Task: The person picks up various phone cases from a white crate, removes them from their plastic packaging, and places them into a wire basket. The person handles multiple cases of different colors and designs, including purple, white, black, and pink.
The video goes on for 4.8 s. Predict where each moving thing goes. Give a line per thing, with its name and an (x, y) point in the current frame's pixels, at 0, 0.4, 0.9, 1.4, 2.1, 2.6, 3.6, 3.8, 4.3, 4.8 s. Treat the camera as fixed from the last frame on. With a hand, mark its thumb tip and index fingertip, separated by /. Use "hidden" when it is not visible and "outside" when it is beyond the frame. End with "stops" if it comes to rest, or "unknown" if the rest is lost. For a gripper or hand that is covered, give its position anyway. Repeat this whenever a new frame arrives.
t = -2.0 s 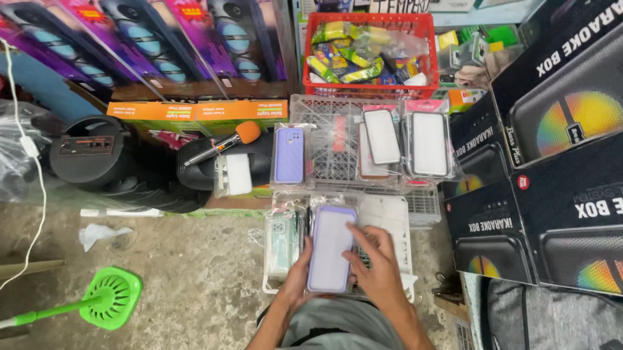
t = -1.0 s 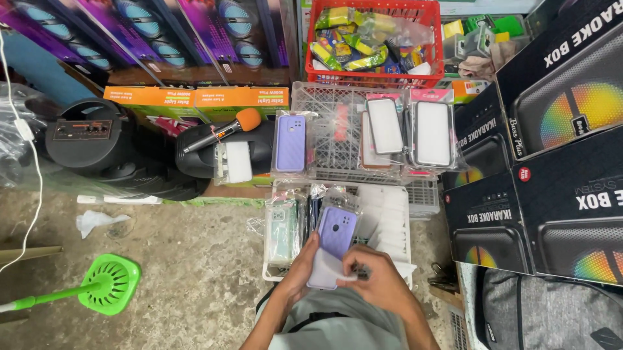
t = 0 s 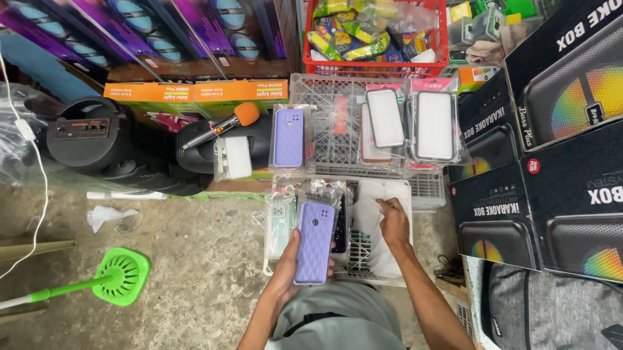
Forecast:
purple phone case: (314, 243) (314, 243) (312, 238) (317, 209) (288, 135) (284, 140) stops
gray printed phone case: (385, 118) (385, 118) (385, 118) (385, 118) (385, 118) (387, 112) (343, 190) (324, 210) (320, 237) (322, 240)
clear plastic sleeve with pink header: (385, 113) (385, 113) (385, 113) (385, 113) (385, 113) (388, 108) (341, 184) (324, 206) (321, 231) (322, 235)
white foam insert: (372, 214) (375, 204) (377, 199) hidden hidden hidden hidden hidden hidden hidden
white foam insert: hidden hidden hidden hidden hidden hidden (343, 190) (324, 210) (320, 237) (331, 246)
left hand: (293, 230)/(326, 237) (294, 229)/(322, 233) (313, 240)/(314, 219) (305, 228)/(298, 207) (285, 159)/(277, 141) (304, 187)/(311, 170) (323, 190)/(349, 196) (304, 207)/(327, 207) (304, 236)/(308, 222) (304, 233)/(311, 223)
right hand: (387, 214)/(376, 200) (381, 217)/(373, 210) (363, 211)/(364, 201) (328, 204)/(332, 184) (318, 146)/(316, 123) (369, 144)/(388, 119) (333, 229)/(332, 214) (335, 229)/(330, 207) (327, 242)/(334, 204) (334, 253)/(333, 239)

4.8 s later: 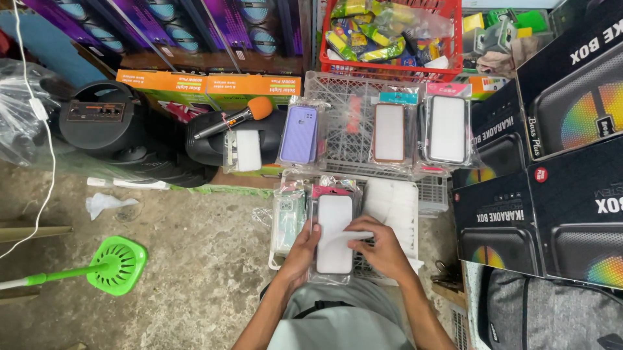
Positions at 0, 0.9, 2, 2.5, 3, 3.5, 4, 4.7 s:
gray printed phone case: (334, 234) (328, 230) (385, 236) (400, 240) (397, 238) (354, 235) (327, 231) (300, 132)
clear plastic sleeve with pink header: (334, 229) (325, 228) (339, 227) (340, 229) (339, 229) (335, 228) (324, 225) (302, 128)
white foam insert: (346, 239) (382, 216) hidden hidden hidden hidden hidden hidden
left hand: (318, 226)/(323, 217) (327, 243)/(313, 215) (324, 226)/(336, 212) (325, 228)/(337, 215) (326, 229)/(337, 216) (324, 227)/(335, 214) (329, 234)/(312, 211) (284, 150)/(282, 125)
right hand: (348, 246)/(347, 232) (383, 215)/(378, 206) (383, 219)/(364, 217) (403, 221)/(378, 219) (391, 220)/(373, 214) (366, 221)/(365, 210) (338, 231)/(346, 206) (307, 134)/(327, 108)

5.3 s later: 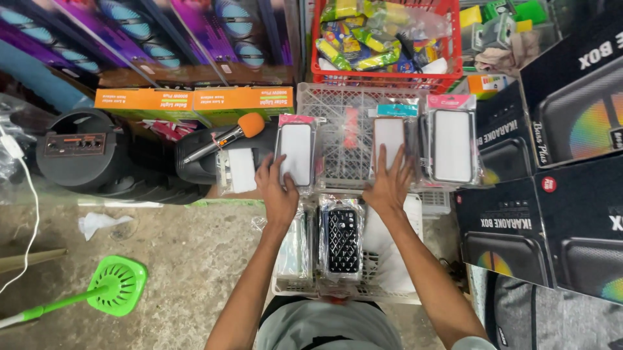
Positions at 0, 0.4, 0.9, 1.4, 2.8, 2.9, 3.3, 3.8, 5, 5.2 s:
brown phone case with teal-topped sleeve: (389, 144) (388, 156) (352, 226) (341, 266) (323, 261) (321, 261) (319, 261) (330, 261) (333, 255) (330, 255)
white foam insert: (389, 142) (388, 154) (353, 227) (341, 269) (392, 243) (393, 237) (385, 235) (396, 241) hidden hidden
left hand: (286, 176)/(284, 156) (346, 199)/(348, 183) (327, 221)/(351, 215) (319, 263)/(329, 247) (318, 282)/(313, 254) (316, 283)/(313, 254) (313, 283)/(308, 255) (310, 274)/(319, 256) (310, 274)/(327, 263) (324, 286)/(320, 258)
right hand: (367, 186)/(384, 143) (386, 193)/(386, 164) (355, 281)/(356, 246) (341, 278)/(348, 235) (404, 248)/(425, 218) (410, 235)/(420, 215) (383, 238)/(380, 230) (358, 258)/(361, 238) (349, 254)/(349, 239) (342, 258)/(349, 237)

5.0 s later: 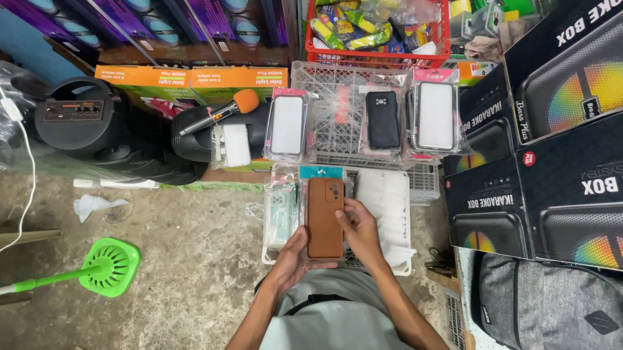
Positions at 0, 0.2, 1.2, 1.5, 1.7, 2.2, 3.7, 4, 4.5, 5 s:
brown phone case with teal-topped sleeve: (325, 218) (323, 218) (293, 124) (290, 121) stops
black phone case in clear wrap: (383, 120) (383, 120) (383, 120) (383, 120) (384, 118) (388, 131) (312, 199) (309, 203) (298, 208) (288, 212)
left hand: (302, 228)/(319, 222) (315, 241)/(313, 218) (274, 140)/(269, 125) (274, 140)/(269, 124) (291, 143)/(293, 127) (360, 174)/(363, 166) (302, 201)/(323, 203) (306, 202)/(322, 198) (283, 202)/(320, 200) (289, 218)/(291, 208)
right hand: (340, 212)/(340, 199) (333, 216)/(340, 198) (300, 119)/(311, 98) (327, 122)/(333, 105) (366, 148)/(372, 120) (387, 162)/(381, 150) (329, 250)/(313, 237) (326, 242)/(329, 220) (325, 254)/(329, 233) (324, 252)/(323, 235)

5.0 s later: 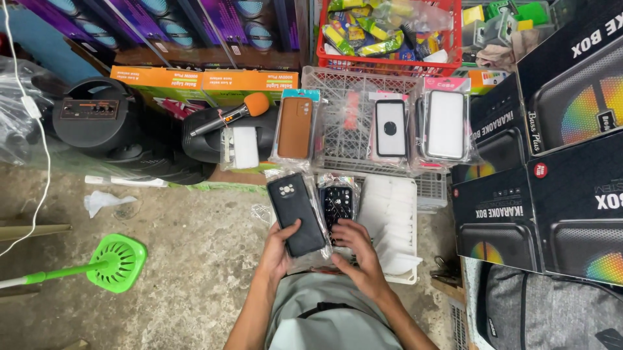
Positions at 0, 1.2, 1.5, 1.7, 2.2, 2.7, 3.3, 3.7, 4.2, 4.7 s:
black phone case in clear wrap: (296, 215) (299, 126) stops
black phone case with round cutout: (390, 128) (390, 128) (393, 128) (392, 132) (394, 134) (364, 182) (337, 245) (330, 246) (321, 243) (320, 244)
clear plastic sleeve with white header: hidden hidden hidden hidden hidden (354, 175) (338, 232) (331, 232) (323, 231) (320, 232)
white foam insert with round hole: (390, 128) (390, 128) (393, 128) (392, 131) (394, 134) (364, 182) (336, 245) (346, 248) (389, 210) (379, 217)
left hand: (297, 221)/(300, 211) (288, 140)/(281, 125) (283, 137)/(281, 119) (294, 154)/(298, 136) (341, 206)/(347, 198) (350, 179)/(371, 182) (328, 234)/(343, 243) (325, 232)/(344, 243) (313, 227)/(335, 232) (310, 229)/(333, 233)
right hand: (333, 257)/(332, 240) (356, 144)/(366, 126) (388, 167)/(386, 142) (391, 166)/(388, 155) (398, 168)/(395, 159) (374, 222)/(372, 213) (338, 247)/(358, 210) (344, 248)/(355, 216) (408, 220)/(408, 212) (376, 217)/(371, 209)

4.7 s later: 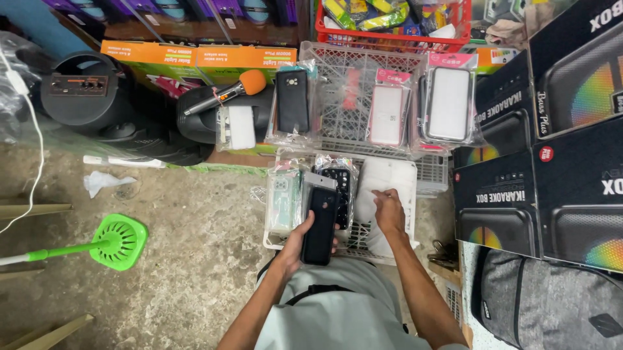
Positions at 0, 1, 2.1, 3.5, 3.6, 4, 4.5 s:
black phone case with round cutout: (319, 226) (345, 213) (331, 217) (306, 101) stops
clear plastic sleeve with white header: (319, 214) (319, 209) (320, 207) (300, 96) stops
left hand: (309, 210)/(333, 215) (313, 212)/(328, 204) (321, 219)/(323, 209) (285, 110)/(273, 86) (282, 107)/(286, 86) (348, 170)/(358, 160) (353, 194)/(361, 185)
right hand: (376, 199)/(372, 191) (355, 220)/(362, 206) (342, 226)/(348, 212) (369, 137)/(372, 105) (384, 150)/(384, 115) (394, 153)/(385, 139) (401, 158)/(393, 147)

